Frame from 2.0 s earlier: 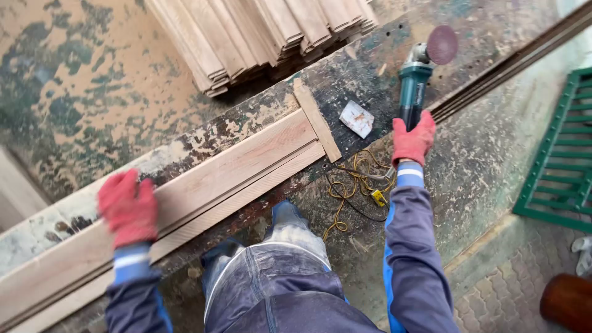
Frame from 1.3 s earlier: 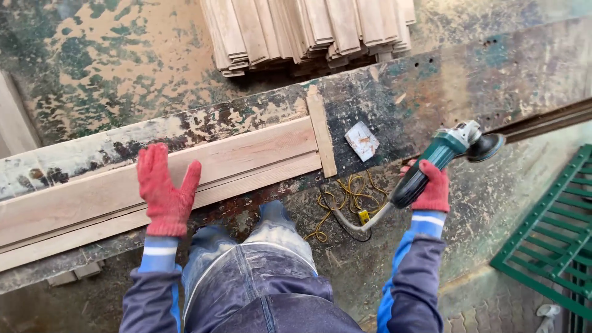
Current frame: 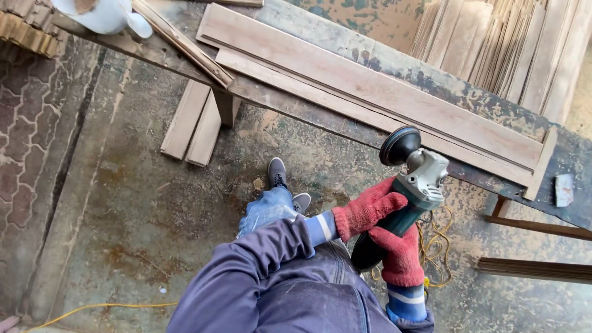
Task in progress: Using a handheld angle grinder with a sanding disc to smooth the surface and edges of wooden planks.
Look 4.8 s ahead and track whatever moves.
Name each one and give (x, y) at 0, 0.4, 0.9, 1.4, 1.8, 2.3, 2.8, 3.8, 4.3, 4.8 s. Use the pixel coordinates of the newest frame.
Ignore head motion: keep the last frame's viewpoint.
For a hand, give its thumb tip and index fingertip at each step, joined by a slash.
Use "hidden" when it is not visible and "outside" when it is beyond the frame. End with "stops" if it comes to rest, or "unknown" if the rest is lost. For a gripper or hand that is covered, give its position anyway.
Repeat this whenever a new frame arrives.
teal angle grinder with sanding disc: (409, 199) (394, 192) (300, 97) (303, 79) (307, 79) (286, 67) (256, 55) (305, 77) (288, 69) (289, 67)
left hand: (402, 201)/(411, 186) (404, 194)/(403, 177) (316, 108)/(312, 100) (316, 87)/(312, 85) (321, 89)/(316, 86) (302, 76)/(298, 76) (270, 59)/(267, 62) (320, 84)/(314, 82) (304, 78)/(298, 76) (302, 75)/(297, 75)
right hand: (378, 235)/(384, 211) (353, 213)/(376, 206) (267, 141)/(289, 134) (277, 109)/(297, 108) (280, 109)/(298, 107) (261, 96)/(279, 94) (235, 86)/(254, 81) (281, 108)/(300, 106) (260, 102)/(281, 97) (265, 100)/(283, 96)

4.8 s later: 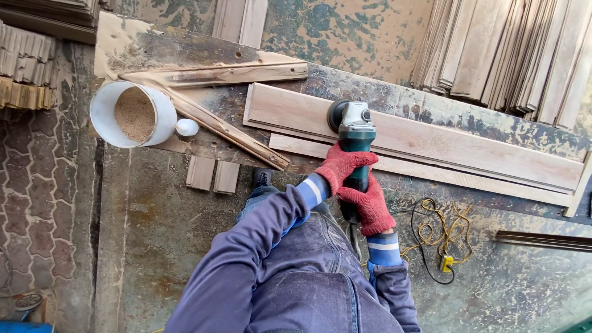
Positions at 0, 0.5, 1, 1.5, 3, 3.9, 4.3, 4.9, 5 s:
teal angle grinder with sanding disc: (355, 146) (316, 131) (340, 136) (393, 151) (308, 129) (407, 156) (351, 148) (278, 136) (297, 138)
left hand: (371, 157)/(358, 146) (339, 140)/(324, 131) (360, 147)/(346, 136) (414, 167)/(398, 151) (327, 137)/(317, 130) (429, 176)/(409, 157) (368, 159)/(355, 148) (303, 145)/(292, 139) (318, 148)/(306, 140)
right hand: (338, 191)/(352, 180) (303, 182)/(320, 165) (321, 182)/(336, 168) (364, 188)/(378, 182) (289, 178)/(307, 163) (374, 195)/(387, 187) (329, 191)/(344, 179) (270, 191)/(285, 165) (285, 191)/(301, 166)

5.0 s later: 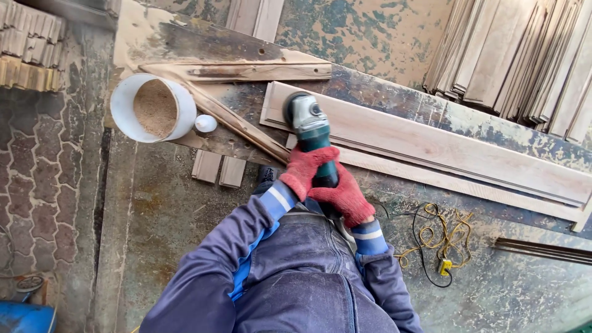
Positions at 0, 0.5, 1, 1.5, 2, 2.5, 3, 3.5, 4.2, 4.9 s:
teal angle grinder with sanding disc: (314, 140) (407, 168) (345, 158) (348, 153) (308, 138) (400, 150) (411, 156) (411, 159) (289, 135) (292, 140)
left hand: (334, 150)/(321, 141) (428, 190)/(411, 169) (367, 171)/(351, 157) (366, 165)/(353, 151) (331, 146)/(316, 139) (420, 164)/(402, 149) (430, 173)/(413, 156) (431, 177)/(412, 158) (309, 144)/(297, 135) (318, 146)/(303, 136)
right hand: (302, 194)/(317, 169) (375, 209)/(389, 199) (324, 206)/(339, 188) (323, 203)/(340, 186) (301, 192)/(313, 168) (373, 192)/(385, 183) (386, 199)/(397, 187) (380, 198)/(390, 191) (276, 192)/(290, 172) (280, 196)/(293, 175)

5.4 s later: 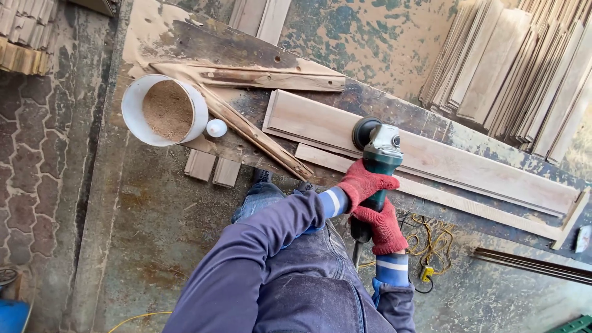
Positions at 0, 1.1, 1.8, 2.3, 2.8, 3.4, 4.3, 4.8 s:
teal angle grinder with sanding disc: (379, 166) (387, 163) (342, 159) (305, 149) (398, 182) (350, 165) (395, 168) (329, 149)
left hand: (399, 185)/(383, 166) (411, 179)/(392, 162) (361, 172)/(346, 159) (327, 160)/(312, 150) (419, 201)/(400, 180) (368, 183)/(351, 169) (416, 184)/(398, 169) (356, 151)/(329, 146)
right hand: (348, 210)/(360, 199) (359, 209)/(372, 195) (324, 210)/(337, 193) (296, 203)/(309, 181) (365, 220)/(378, 211) (341, 219)/(351, 193) (373, 216)/(384, 198) (334, 204)/(339, 171)

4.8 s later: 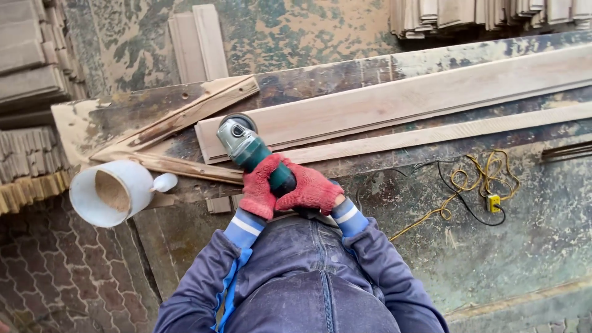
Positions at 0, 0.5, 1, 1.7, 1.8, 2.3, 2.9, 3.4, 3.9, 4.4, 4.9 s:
teal angle grinder with sanding disc: (255, 157) (393, 129) (419, 134) (397, 139) (389, 142) (393, 142) (401, 129) (363, 135) (381, 133) (422, 138) (494, 178)
wide grooved wooden plank: (407, 101) (407, 101) (407, 101) (407, 101) (407, 101) (407, 101) (407, 101) (407, 101) (407, 101) (407, 101) (371, 104)
left hand: (283, 147)/(267, 150) (411, 138)/(391, 130) (449, 143)/(415, 133) (420, 149)/(398, 139) (414, 152)/(392, 140) (422, 153)/(398, 141) (426, 139)/(404, 127) (389, 142)/(368, 136) (403, 142)/(381, 133) (432, 184)/(418, 144) (431, 83)/(428, 68)
right hand: (271, 210)/(276, 173) (390, 177)/(397, 158) (411, 186)/(417, 167) (384, 192)/(393, 174) (379, 194)/(387, 175) (385, 195)/(393, 174) (391, 181)/(399, 164) (362, 190)/(368, 166) (372, 187)/(379, 167) (390, 179)/(398, 160) (472, 214)/(470, 186)

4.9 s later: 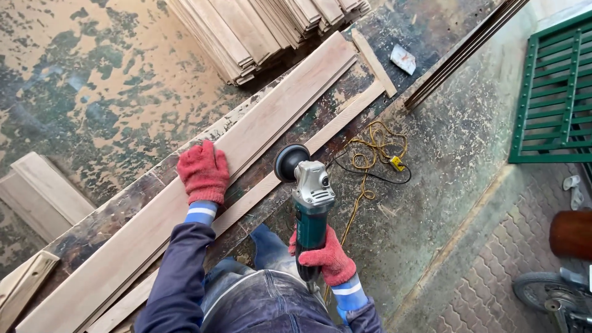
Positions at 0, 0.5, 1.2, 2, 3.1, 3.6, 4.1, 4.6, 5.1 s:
teal angle grinder with sanding disc: (312, 211) (311, 196) (236, 270) (165, 268) (186, 248) (85, 323) (143, 281) outside (142, 276)
wide grooved wooden plank: (192, 190) (217, 191) (226, 176) (231, 170) stops
left hand: (220, 152)/(208, 141) (239, 164)/(222, 152) outside (200, 254)/(191, 247) (208, 251)/(201, 238) (120, 300)/(118, 292) (169, 276)/(165, 264) (96, 311)/(96, 303) (170, 269)/(169, 257)
right hand: (305, 262)/(298, 229) (308, 246)/(297, 215) (241, 327)/(230, 286) outside/(181, 298) (200, 301)/(205, 269) outside outside/(163, 308) outside outside/(157, 305)

